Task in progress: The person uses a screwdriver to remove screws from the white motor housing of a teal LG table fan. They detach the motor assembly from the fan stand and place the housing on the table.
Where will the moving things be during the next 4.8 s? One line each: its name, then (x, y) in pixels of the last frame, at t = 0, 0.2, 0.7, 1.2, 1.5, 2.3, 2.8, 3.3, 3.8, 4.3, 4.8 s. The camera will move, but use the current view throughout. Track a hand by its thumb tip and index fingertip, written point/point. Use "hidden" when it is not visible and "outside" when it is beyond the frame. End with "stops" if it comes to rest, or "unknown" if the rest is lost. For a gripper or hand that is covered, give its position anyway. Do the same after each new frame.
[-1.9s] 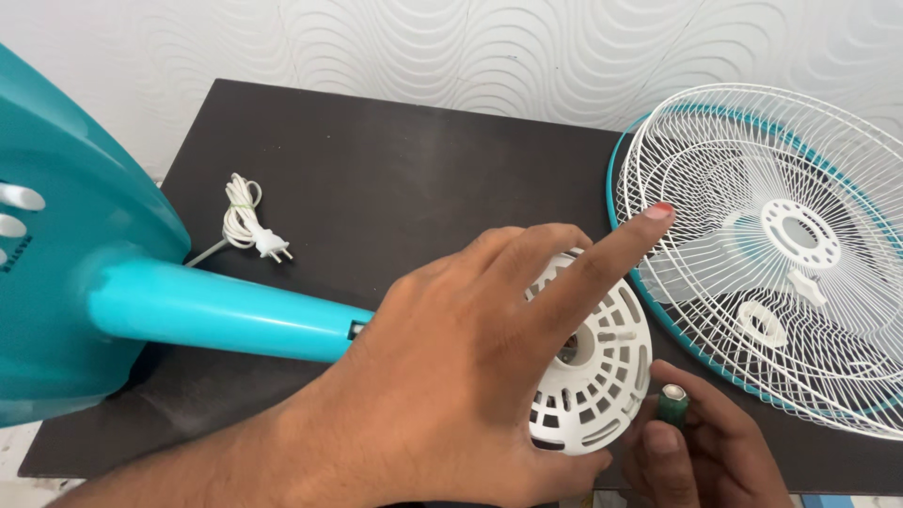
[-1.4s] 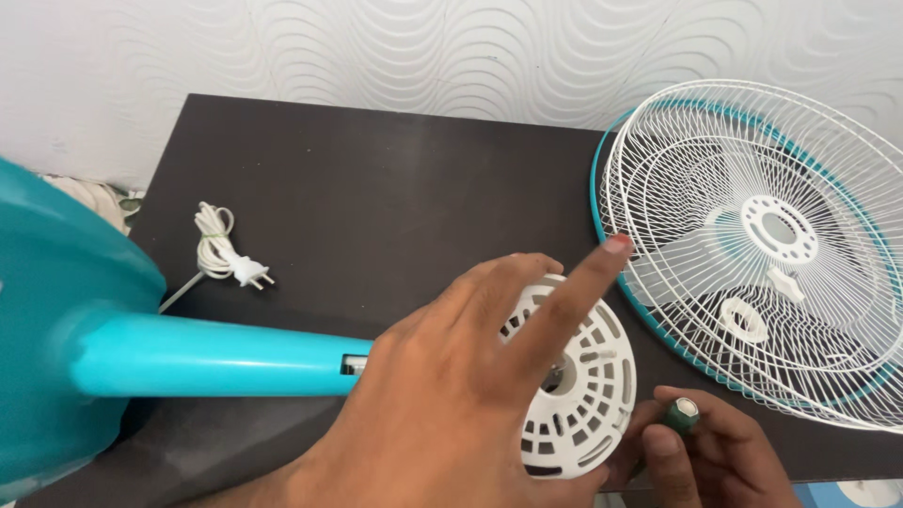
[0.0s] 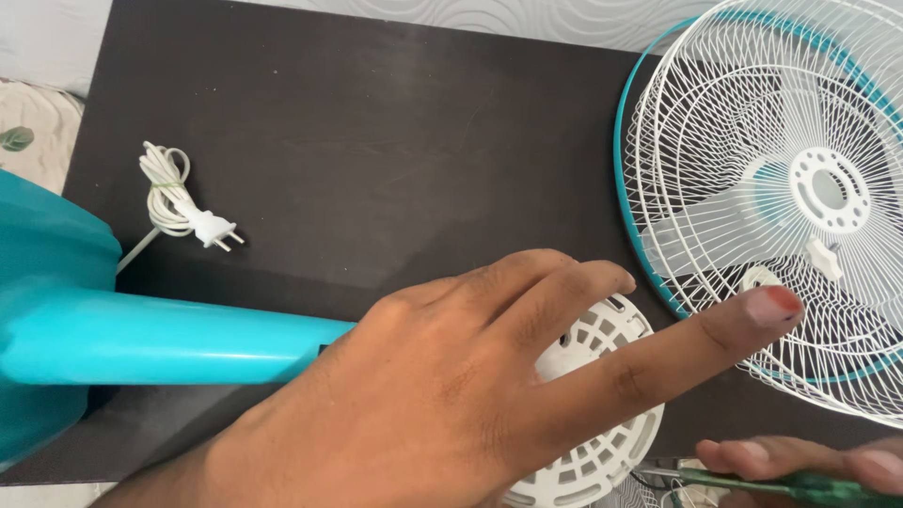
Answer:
green-handled screwdriver: (797, 488) (787, 470) (784, 435) (663, 349) (597, 360) (585, 332) (597, 333) (865, 345) hidden hidden hidden
round white vented motor cover: (586, 402) (583, 406) (589, 420) (566, 422) (537, 455) (488, 438) (535, 492) (547, 473) (549, 488) outside outside
left hand: outside/(687, 317) outside/(705, 303) outside/(731, 277) (554, 505)/(721, 263) outside/(632, 164) (482, 502)/(596, 125) unknown
right hand: (859, 483)/(823, 427) (881, 488)/(836, 431) (855, 447)/(847, 388) (685, 344)/(709, 216) (617, 362)/(635, 223) (555, 374)/(631, 164) (578, 394)/(608, 177) outside/(895, 246) outside/(603, 308) (488, 438)/(572, 300) (488, 425)/(579, 300)

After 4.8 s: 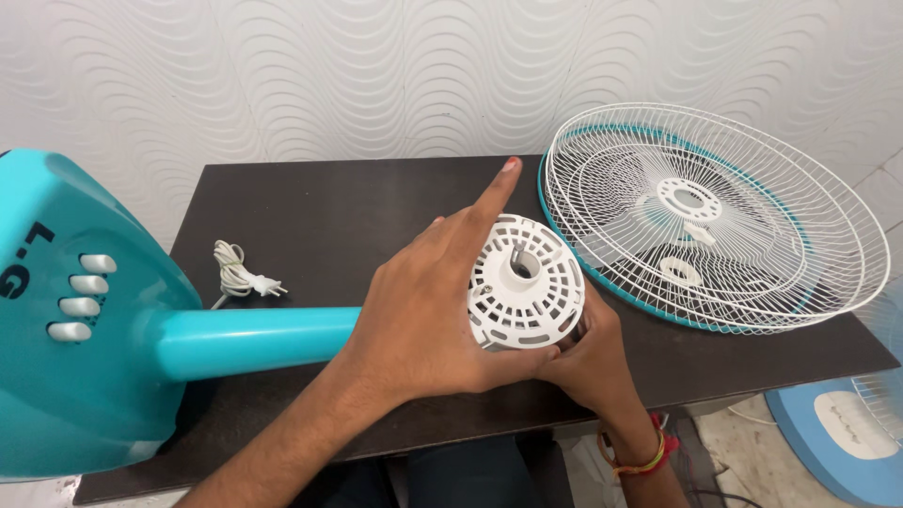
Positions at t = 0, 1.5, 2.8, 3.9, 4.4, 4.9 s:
green-handled screwdriver: hidden (577, 298) (599, 323) (563, 328) (561, 329) (554, 321)
left hand: (558, 350)/(505, 166) (524, 342)/(518, 159) (517, 341)/(534, 168) (548, 339)/(565, 209) (543, 343)/(557, 247) (544, 341)/(551, 243)
right hand: (512, 350)/(545, 261) (522, 341)/(559, 263) (535, 342)/(576, 268) (575, 343)/(570, 319) (564, 348)/(563, 325) (552, 336)/(547, 316)

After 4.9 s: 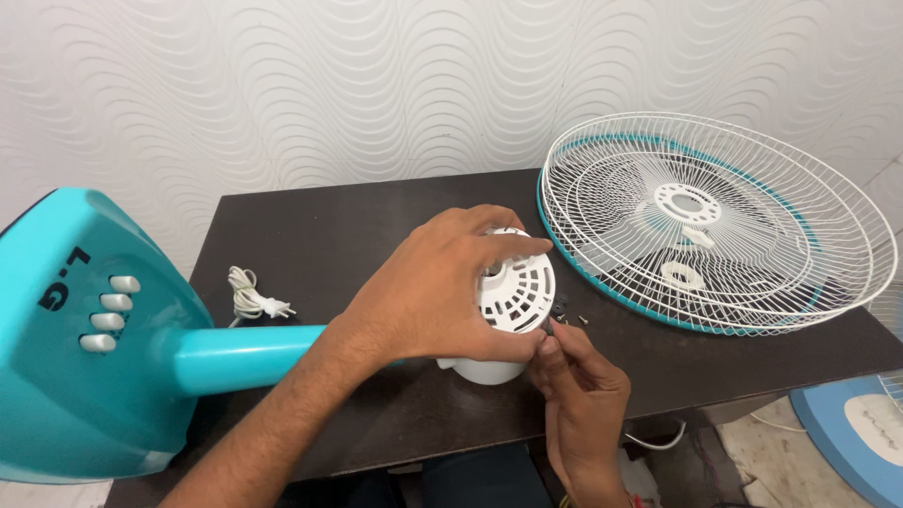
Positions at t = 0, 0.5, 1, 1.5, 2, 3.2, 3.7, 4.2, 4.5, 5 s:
green-handled screwdriver: (549, 327) (553, 319) (561, 349) (562, 350) (569, 353) (675, 302) (738, 265) (822, 243) (846, 198) (804, 184)
round white vented motor cover: (508, 285) (504, 278) (505, 281) (512, 269) (516, 270) (561, 253) (623, 208) (704, 191) (734, 171) (718, 176)
left hand: (533, 347)/(537, 251) (521, 340)/(536, 245) (528, 347)/(542, 249) (536, 334)/(553, 228) (539, 336)/(552, 232) (599, 246)/(565, 156) (575, 181)/(529, 167) (720, 194)/(627, 134) (751, 205)/(659, 146) (636, 191)/(626, 139)
right hand: (547, 343)/(542, 323) (553, 338)/(555, 316) (567, 329)/(560, 318) (568, 327)/(557, 318) (579, 327)/(567, 318) (650, 266)/(640, 310) (709, 225)/(705, 266) (781, 214)/(764, 233) (801, 194)/(786, 213) (772, 186)/(767, 200)

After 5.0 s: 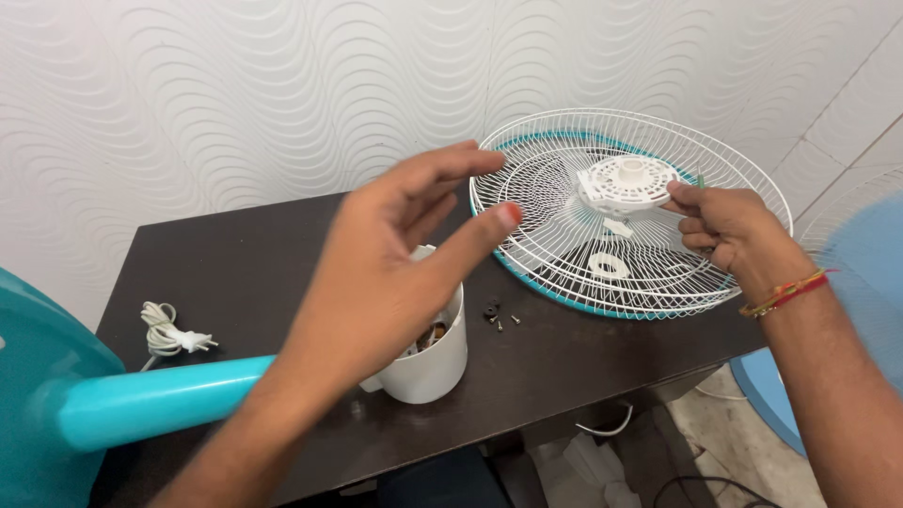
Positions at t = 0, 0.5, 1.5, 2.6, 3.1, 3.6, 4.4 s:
green-handled screwdriver: (701, 185) (651, 222) (510, 328) hidden hidden hidden hidden
round white vented motor cover: (628, 182) (616, 201) (575, 226) stops
white cup-shaped motor housing: (423, 346) (423, 346) (423, 346) (363, 353) (376, 354) stops
teal fan stand with motor: (130, 405) (130, 405) (95, 424) (86, 430) (74, 431) (68, 428) (59, 430)
left hand: (507, 217)/(503, 164) (319, 261)/(324, 234) (238, 408)/(249, 340) (293, 376)/(336, 345) (291, 373)/(334, 343) (297, 372)/(336, 345) (328, 377)/(331, 343)
right hand: (675, 189)/(673, 201) (653, 210)/(659, 222) (467, 406)/(463, 273) (413, 428)/(432, 316) (412, 427)/(432, 343) (417, 429)/(431, 348) (417, 429)/(423, 356)

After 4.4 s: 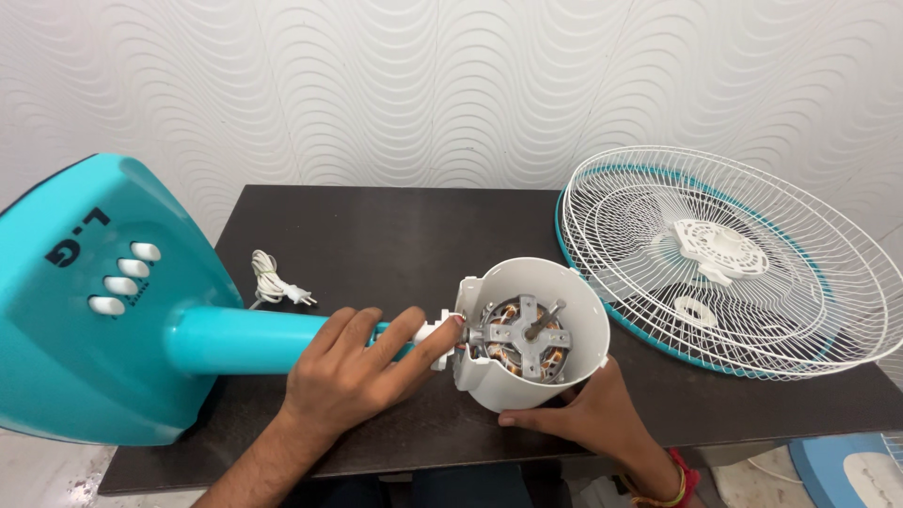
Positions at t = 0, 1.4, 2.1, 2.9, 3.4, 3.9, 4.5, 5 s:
white cup-shaped motor housing: (531, 336) (564, 383) (554, 325) (543, 314) (539, 323) (528, 389) (531, 330) (550, 307)
teal fan stand with motor: (233, 340) (237, 344) (248, 320) (273, 308) (272, 311) (259, 310) stops
left hand: (439, 349)/(454, 317) (489, 325)/(458, 263) (445, 245)/(365, 142) (393, 181)/(283, 65) (332, 156)/(232, 68) (305, 147)/(195, 78) (325, 168)/(203, 95) (334, 184)/(177, 100)
right hand: (508, 420)/(521, 351) (523, 429)/(551, 355) (509, 414)/(538, 354) (506, 411)/(547, 340) (504, 415)/(548, 350) (535, 419)/(560, 343) (520, 418)/(577, 321) (559, 398)/(633, 294)

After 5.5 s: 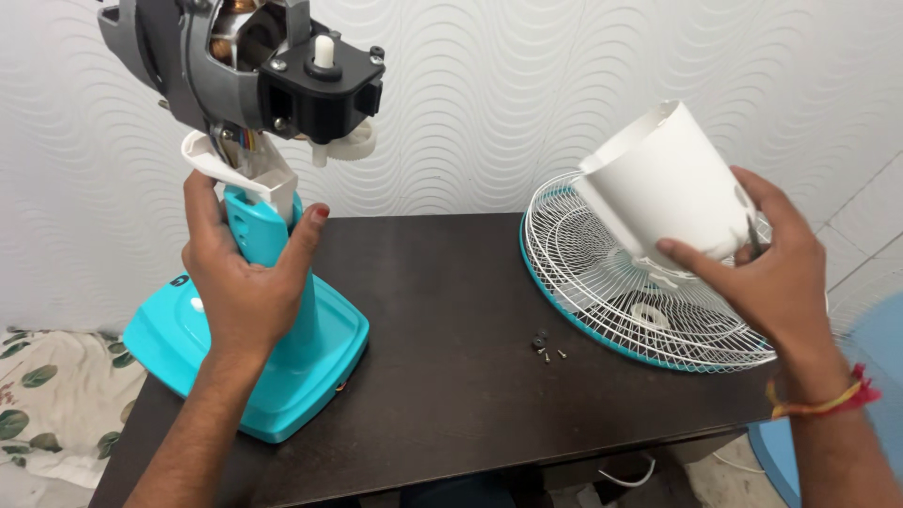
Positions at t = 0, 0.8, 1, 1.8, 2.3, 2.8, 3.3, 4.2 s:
green-handled screwdriver: (755, 240) (765, 239) (754, 243) (752, 246) (737, 244) (758, 241) (713, 251) (420, 281)
white cup-shaped motor housing: (666, 188) (700, 225) (696, 225) (675, 230) (663, 222) (653, 224) stops
teal fan stand with motor: (282, 296) (288, 291) (292, 296) (292, 292) (267, 305) (273, 305) (283, 286) (270, 266)
left hand: (318, 207)/(245, 175) (320, 210)/(259, 192) (315, 210)/(259, 179) (309, 215)/(268, 201) (257, 235)/(259, 248) (284, 234)/(270, 255) (313, 207)/(252, 191) (316, 272)/(276, 236)
right hand: (665, 251)/(731, 179) (697, 249)/(771, 208) (690, 253)/(768, 209) (685, 261)/(762, 210) (677, 261)/(745, 208) (692, 232)/(769, 176) (622, 213)/(686, 146) (359, 287)/(368, 239)

